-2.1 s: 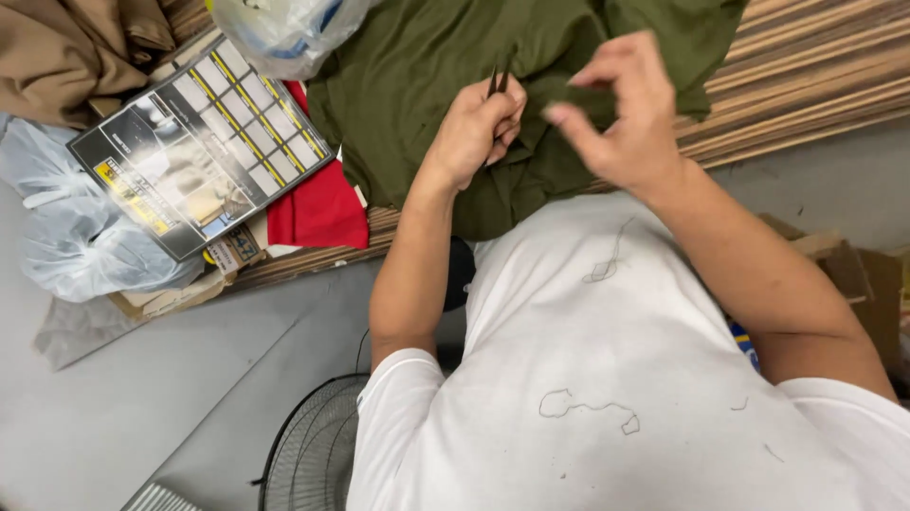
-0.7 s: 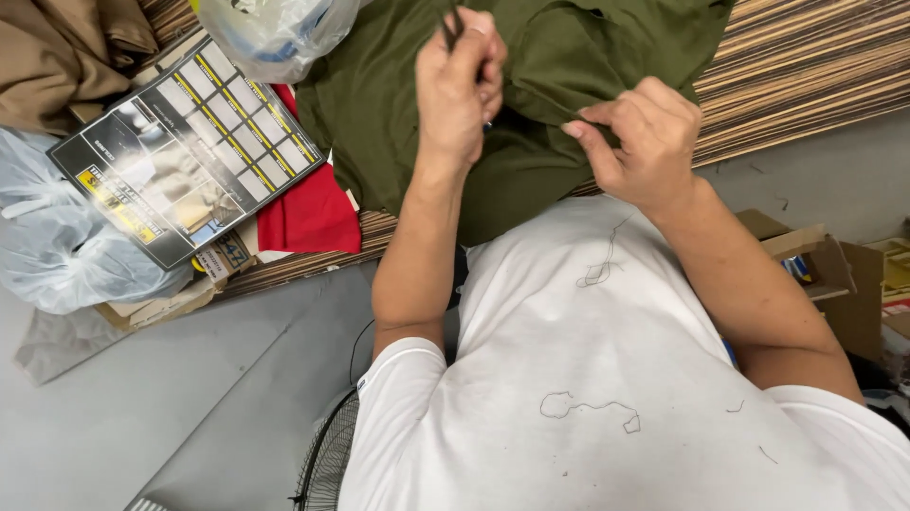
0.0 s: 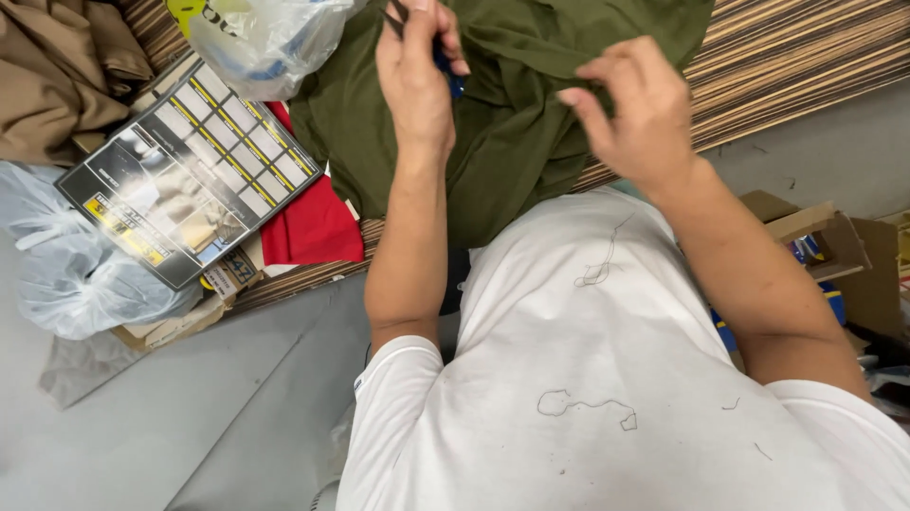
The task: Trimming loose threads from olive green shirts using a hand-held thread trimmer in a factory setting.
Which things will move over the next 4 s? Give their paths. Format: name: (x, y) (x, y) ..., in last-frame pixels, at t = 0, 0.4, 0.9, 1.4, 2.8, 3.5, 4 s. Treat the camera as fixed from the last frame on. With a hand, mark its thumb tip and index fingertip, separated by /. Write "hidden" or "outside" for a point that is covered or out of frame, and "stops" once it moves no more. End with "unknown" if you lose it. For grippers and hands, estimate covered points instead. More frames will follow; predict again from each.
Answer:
olive green shirt: (498, 92) (482, 95) (502, 78) (556, 36) (532, 49) (526, 69) (522, 76)
blue-handled thread trimmer: (424, 45) (412, 60) (425, 41) (494, 83) (535, 100) (538, 121) (450, 123)
left hand: (426, 12)/(436, 33) (410, 10)/(422, 46) outside/(437, 38) (501, 74)/(484, 89) (563, 93)/(538, 118) (565, 114)/(561, 126) (486, 108)/(485, 114)
right hand: (560, 91)/(586, 69) (504, 73)/(514, 76) (538, 106)/(559, 105) (550, 112)/(550, 112) (613, 124)/(604, 83) (601, 132)/(601, 101) (629, 116)/(630, 78)

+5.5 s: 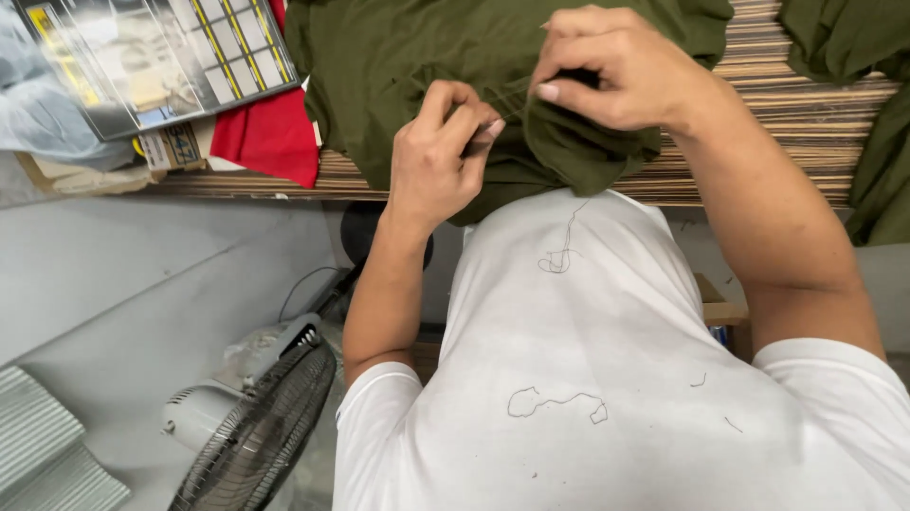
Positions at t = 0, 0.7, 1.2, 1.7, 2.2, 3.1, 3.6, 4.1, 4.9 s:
olive green shirt: (505, 60) (504, 49) (500, 43) (502, 49) (500, 60) (549, 55) (533, 56) (522, 62) (513, 73)
blue-handled thread trimmer: (472, 136) (515, 100) (520, 101) (516, 118) (570, 123) (528, 61) (498, 63) (590, 120) (588, 130)
left hand: (490, 116)/(489, 123) (559, 88)/(556, 64) (542, 84)/(539, 104) (544, 97)/(537, 115) (600, 124)/(578, 111) (551, 66)/(535, 18) (525, 53)/(516, 5) (596, 135)/(586, 81) (596, 144)/(584, 92)
right hand: (537, 85)/(534, 86) (584, 59)/(573, 7) (569, 94)/(563, 82) (628, 41)/(627, 38) (599, 46)/(598, 45) (628, 52)/(627, 59) (608, 65)/(604, 58) (623, 88)/(595, 87) (618, 101)/(597, 104)

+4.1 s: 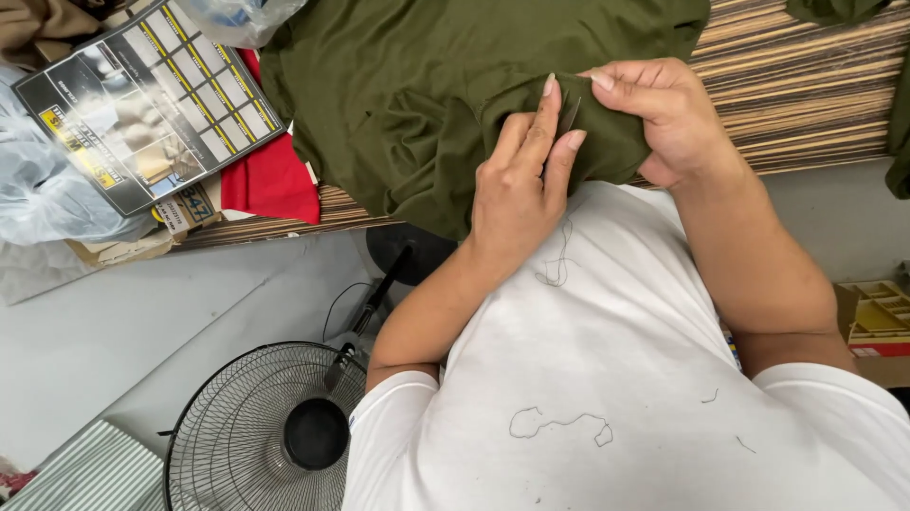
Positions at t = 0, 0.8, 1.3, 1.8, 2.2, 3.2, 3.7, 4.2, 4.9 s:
olive green shirt: (483, 78) (476, 90) (476, 90) (477, 93) (475, 92) (481, 87) (466, 83) (460, 73) (473, 56)
blue-handled thread trimmer: (563, 125) (563, 136) (560, 133) (547, 150) (538, 151) (447, 134) (531, 128) (498, 98) (524, 129)
left hand: (572, 139)/(551, 86) (575, 148)/(551, 98) (573, 149)/(545, 98) (565, 151)/(537, 110) (555, 150)/(529, 106) (471, 113)/(466, 86) (556, 121)/(551, 118) (519, 97)/(510, 112) (560, 116)/(554, 121)
right hand: (595, 84)/(567, 86) (593, 98)/(572, 102) (585, 105)/(571, 122) (569, 124)/(567, 119) (564, 113)/(561, 106) (589, 107)/(589, 111) (570, 121)/(574, 120) (589, 102)/(587, 110) (601, 94)/(598, 98)

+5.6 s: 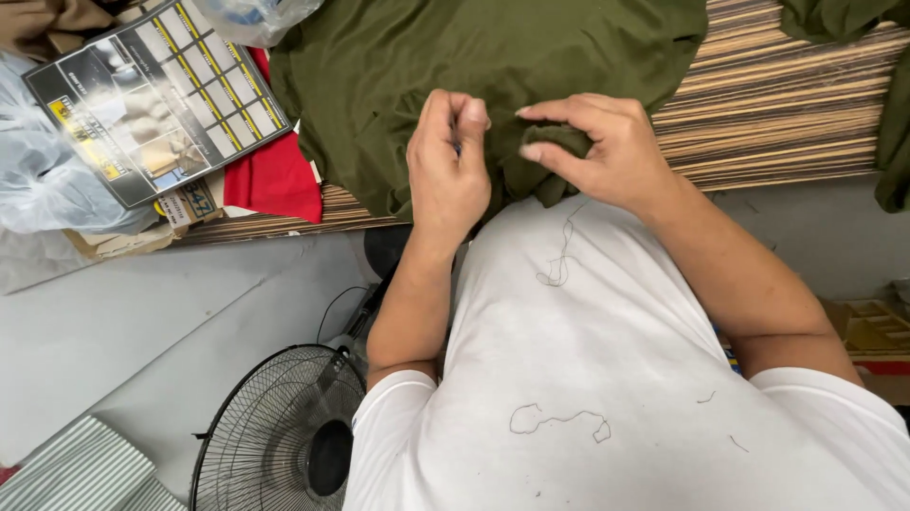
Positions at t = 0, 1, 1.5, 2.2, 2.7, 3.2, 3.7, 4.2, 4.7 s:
olive green shirt: (491, 78) (488, 60) (490, 70) (490, 74) (483, 75) (484, 71) (484, 68) (482, 63) (512, 87)
blue-handled thread trimmer: (456, 138) (425, 100) (417, 29) (441, 60) (504, 112) (518, 120) (516, 114) (509, 101) (488, 45)
left hand: (476, 111)/(484, 126) (401, 41)/(423, 70) outside/(435, 31) (459, 45)/(461, 54) (534, 121)/(520, 129) (533, 119)/(511, 132) (530, 114)/(507, 123) (532, 108)/(507, 118) (540, 48)/(490, 64)
right hand: (526, 142)/(525, 119) (513, 76)/(553, 45) (542, 84)/(537, 75) (550, 85)/(547, 82) (547, 128)/(558, 118) (591, 118)/(560, 107) (619, 126)/(629, 74) (566, 120)/(579, 108) (587, 110)/(591, 98)

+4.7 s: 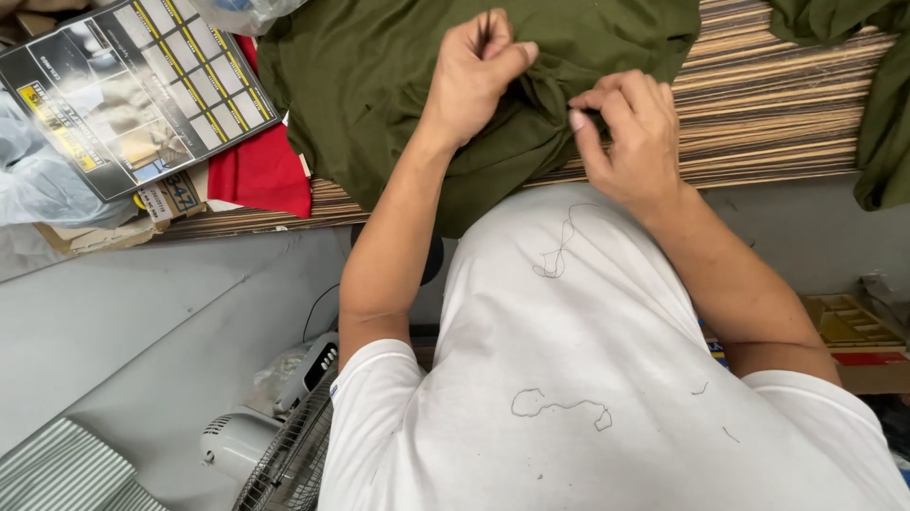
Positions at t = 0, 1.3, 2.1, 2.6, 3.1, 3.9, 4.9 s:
olive green shirt: (505, 85) (521, 80) (470, 61) (481, 68) (476, 68) (462, 70) (438, 76)
blue-handled thread trimmer: (482, 43) (487, 56) (475, 102) (506, 140) (477, 160) (517, 182) hidden
left hand: (534, 46)/(483, 61) (533, 43)/(480, 53) (531, 88)/(514, 87) (539, 120)/(537, 127) (494, 120)/(487, 134) (554, 165)/(548, 183) (531, 146)/(537, 154)
right hand: (579, 109)/(583, 98) (546, 133)/(583, 84) (557, 133)/(562, 117) (597, 75)/(563, 41) (536, 131)/(547, 109) (568, 166)/(568, 165) (571, 141)/(571, 154)

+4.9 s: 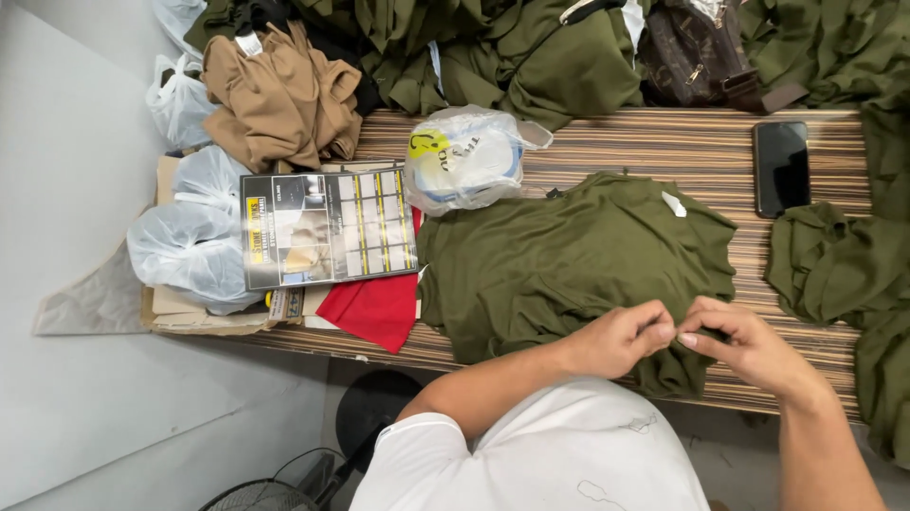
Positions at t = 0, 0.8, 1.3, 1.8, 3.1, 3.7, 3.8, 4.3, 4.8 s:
blue-handled thread trimmer: hidden hidden (534, 244) (546, 239) (645, 292) (617, 278) (584, 270) (643, 322) (563, 288)
left hand: (671, 331)/(665, 340) (645, 329)/(648, 316) (560, 242)/(555, 245) (573, 225)/(546, 257) (638, 296)/(657, 274) (634, 275)/(638, 248) (611, 269)/(601, 257) (653, 283)/(655, 315) (580, 273)/(584, 290)
right hand: (683, 338)/(678, 348) (706, 326)/(698, 323) unknown

